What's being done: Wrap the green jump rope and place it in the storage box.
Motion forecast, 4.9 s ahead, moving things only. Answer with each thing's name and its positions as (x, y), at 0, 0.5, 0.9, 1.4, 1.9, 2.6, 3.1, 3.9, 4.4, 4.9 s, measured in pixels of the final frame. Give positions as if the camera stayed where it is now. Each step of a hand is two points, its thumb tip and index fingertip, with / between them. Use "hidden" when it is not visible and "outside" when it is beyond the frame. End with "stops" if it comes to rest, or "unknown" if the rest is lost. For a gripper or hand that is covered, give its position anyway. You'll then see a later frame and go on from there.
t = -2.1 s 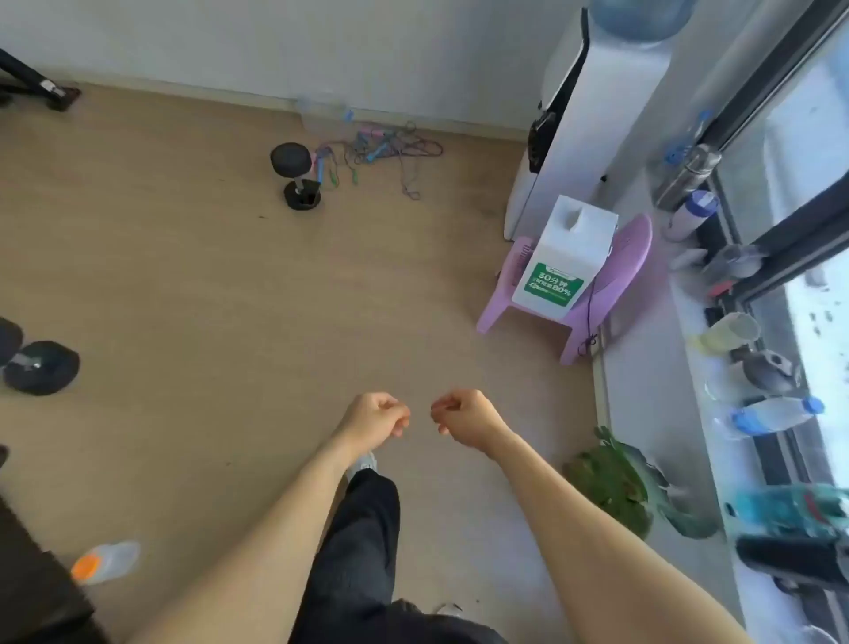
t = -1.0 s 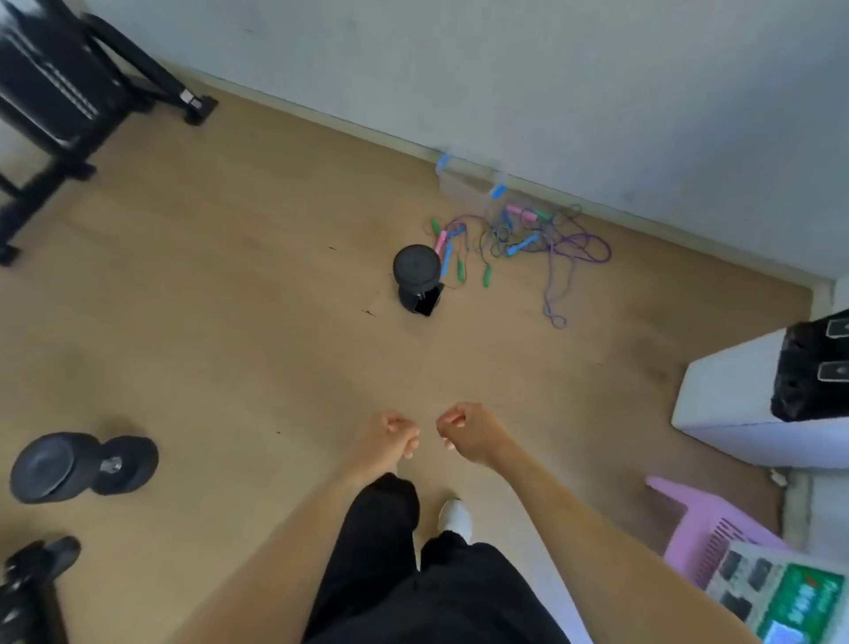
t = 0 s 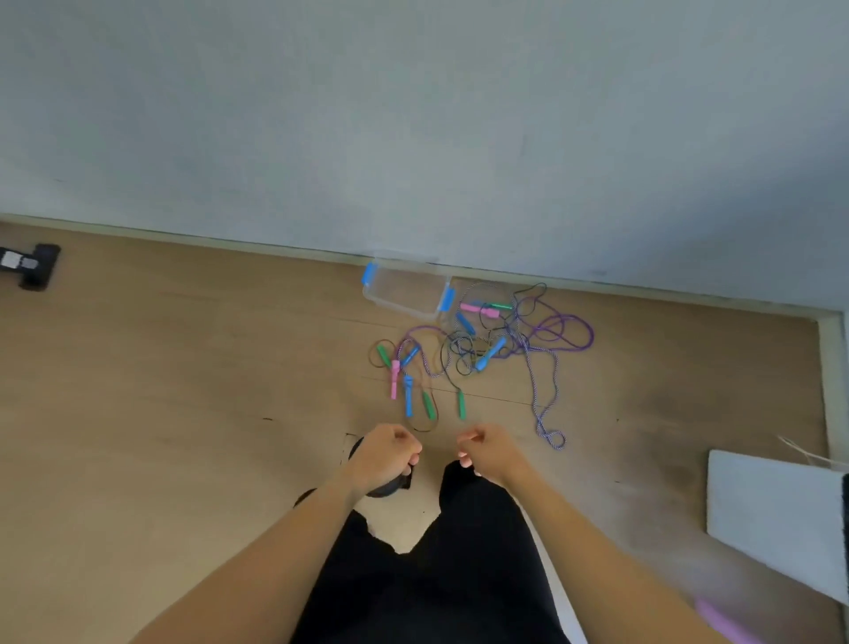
green-handled jump rope with thin pink cord: (409, 380) (409, 380) (409, 380) (400, 376) (388, 313) (393, 281) (414, 282) (411, 286) (437, 283) (420, 285)
left hand: (414, 443)/(419, 454) (384, 339)/(381, 348) (392, 349)/(385, 363) (391, 360)/(387, 363) (376, 310)/(377, 315) (398, 283)/(394, 276) (413, 289)/(404, 288) (415, 278)/(409, 274) (419, 280)/(413, 285) (415, 282)/(423, 278)
right hand: (461, 443)/(456, 449) (429, 347)/(424, 349) (421, 368)/(425, 368) (411, 378)/(409, 377) (446, 302)/(440, 300) (454, 317)/(447, 320) (460, 310)/(464, 305) (434, 354)/(439, 354) (449, 283)/(450, 282) (403, 271)/(404, 281)

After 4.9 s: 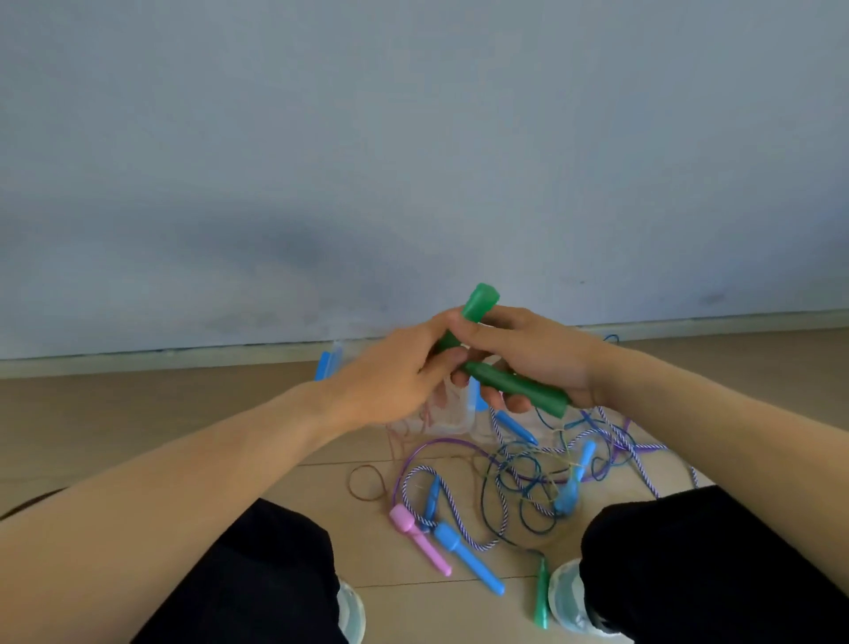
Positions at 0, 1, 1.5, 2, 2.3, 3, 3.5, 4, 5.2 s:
green-handled jump rope with thin pink cord: (484, 352) (531, 276) (411, 344) (362, 298) (333, 275) (462, 314) (444, 326) (391, 284) (364, 290)
left hand: (466, 348)/(482, 335) (434, 318)/(419, 361) (424, 278)/(431, 301) (366, 224)/(364, 244) (182, 201)/(217, 212) (448, 292)/(422, 266) (460, 312)/(451, 330) (392, 255)/(393, 272) (320, 215)/(324, 246)
right hand: (443, 316)/(441, 349) (529, 250)/(517, 253) (450, 390)/(433, 362) (477, 354)/(498, 381) (568, 345)/(589, 355) (531, 264)/(544, 286) (526, 336)/(511, 327) (551, 289)/(549, 319) (604, 344)/(618, 363)

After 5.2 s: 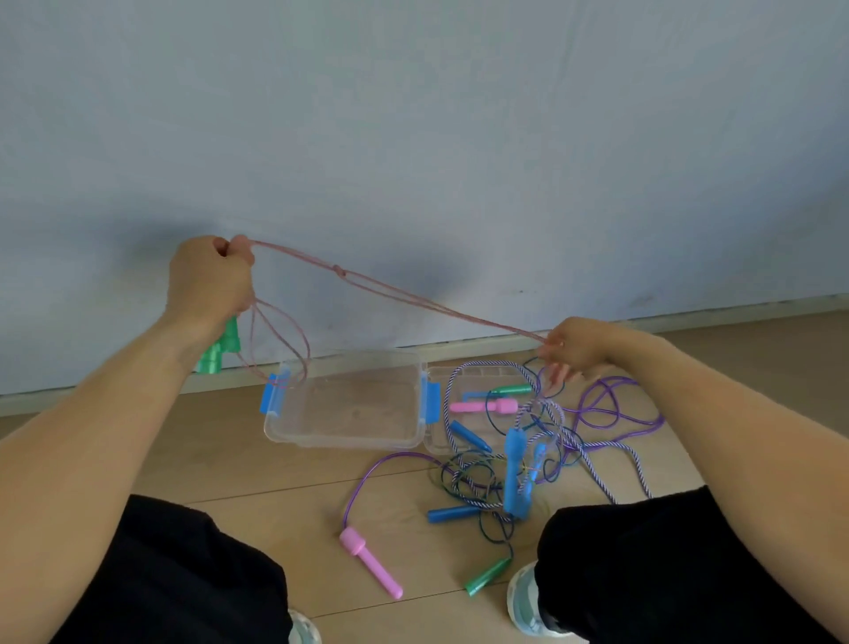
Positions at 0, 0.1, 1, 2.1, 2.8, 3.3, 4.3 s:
green-handled jump rope with thin pink cord: (292, 312) (301, 320) (397, 354) (368, 370) (368, 382) (367, 390) (384, 345)
blue-handled jump rope with striped cord: (520, 458) (520, 458) (456, 419) (456, 385) (473, 332) (517, 421) (517, 421)
left hand: (243, 239)/(249, 270) (287, 267)/(290, 287) (429, 311)/(429, 341) (411, 344)/(406, 359) (399, 375)/(390, 381) (433, 359)/(427, 370) (411, 346)/(397, 309)
right hand: (535, 351)/(550, 368) (516, 351)/(527, 372) (429, 416)/(431, 370) (441, 313)/(428, 332) (512, 268)/(533, 287) (512, 354)/(514, 299) (437, 341)/(435, 359)

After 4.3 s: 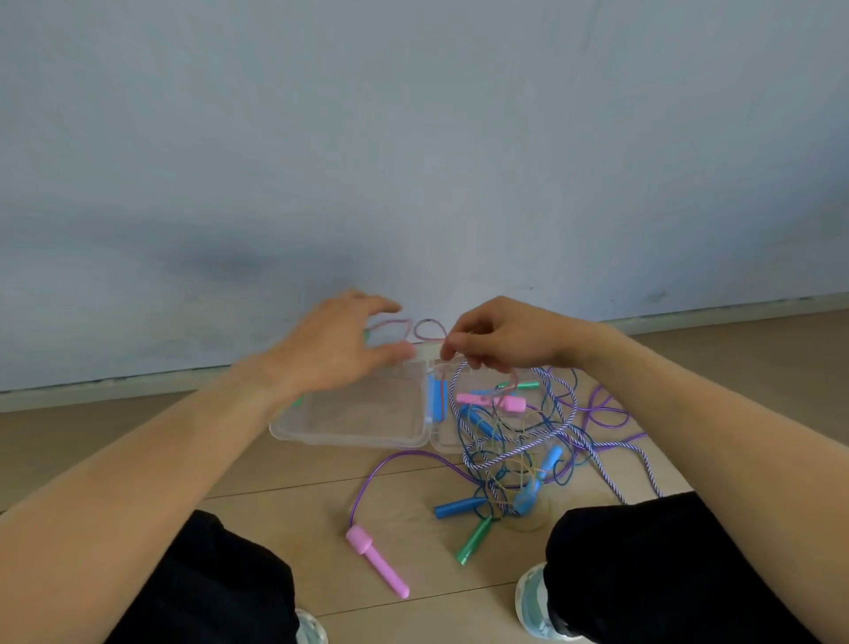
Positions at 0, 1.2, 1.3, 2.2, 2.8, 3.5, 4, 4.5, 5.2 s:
green-handled jump rope with thin pink cord: (391, 345) (281, 316) (280, 316) (387, 377) (426, 340) (404, 341) (372, 356) (378, 399) (395, 394)
left hand: (420, 347)/(405, 308) (236, 287)/(243, 311) (239, 291)/(243, 317) (412, 343)/(404, 378) (315, 218)/(376, 288) (229, 310)/(217, 338) (138, 326)/(119, 330) (310, 341)/(319, 337) (341, 401)/(323, 430)
right hand: (447, 341)/(444, 360) (501, 315)/(496, 318) (504, 297)/(500, 304) (435, 315)/(444, 306) (628, 194)/(586, 245) (640, 284)/(642, 293) (706, 302)/(718, 315) (524, 290)/(537, 312) (711, 233)/(697, 225)

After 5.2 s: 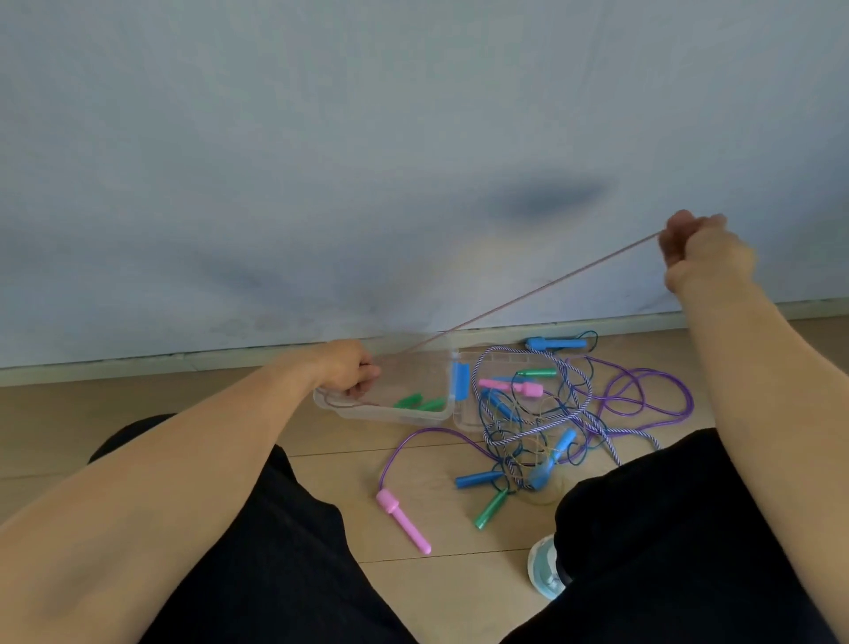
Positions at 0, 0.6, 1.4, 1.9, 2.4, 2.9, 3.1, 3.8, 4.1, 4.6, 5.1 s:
green-handled jump rope with thin pink cord: (424, 361) (430, 369) (421, 354) (455, 329) (412, 373) (421, 398) (427, 376) (420, 372) (426, 295) (435, 237) (425, 257)
left hand: (378, 368)/(364, 390) (443, 325)/(452, 347) (448, 325)/(440, 348) (419, 332)/(443, 318) (453, 262)/(457, 244) (458, 366)/(455, 377) (366, 355)/(370, 366) (391, 390)/(383, 398) (424, 303)/(435, 310) (435, 243)/(445, 252) (417, 212)/(396, 204)
right hand: (703, 227)/(690, 220) (452, 331)/(447, 323) (462, 306)/(468, 315) (489, 282)/(494, 276) (397, 350)/(399, 345) (550, 327)/(545, 324) (493, 330)/(496, 329) (462, 353)/(455, 354) (449, 303)/(450, 298) (442, 263)/(430, 274) (443, 273)/(449, 297)

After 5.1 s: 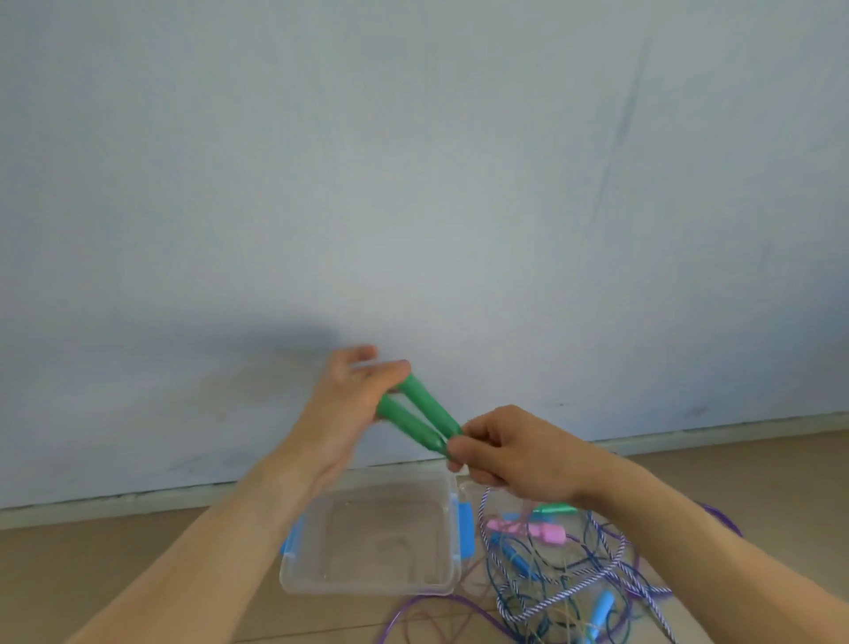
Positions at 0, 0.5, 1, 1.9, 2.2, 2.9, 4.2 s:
green-handled jump rope with thin pink cord: (422, 418) (432, 493) (420, 470) (408, 466) (446, 507) (402, 412) (410, 517)
left hand: (411, 364)/(387, 348) (449, 496)/(437, 534) (431, 489)/(430, 509) (402, 474)/(374, 488) (446, 533)/(417, 529) (411, 428)/(373, 453) (406, 539)/(371, 542)
right hand: (445, 440)/(453, 473) (456, 449)/(471, 466) (445, 411)/(441, 421) (418, 461)/(427, 476) (438, 475)/(454, 471) (428, 435)/(422, 461) (425, 513)/(432, 522)

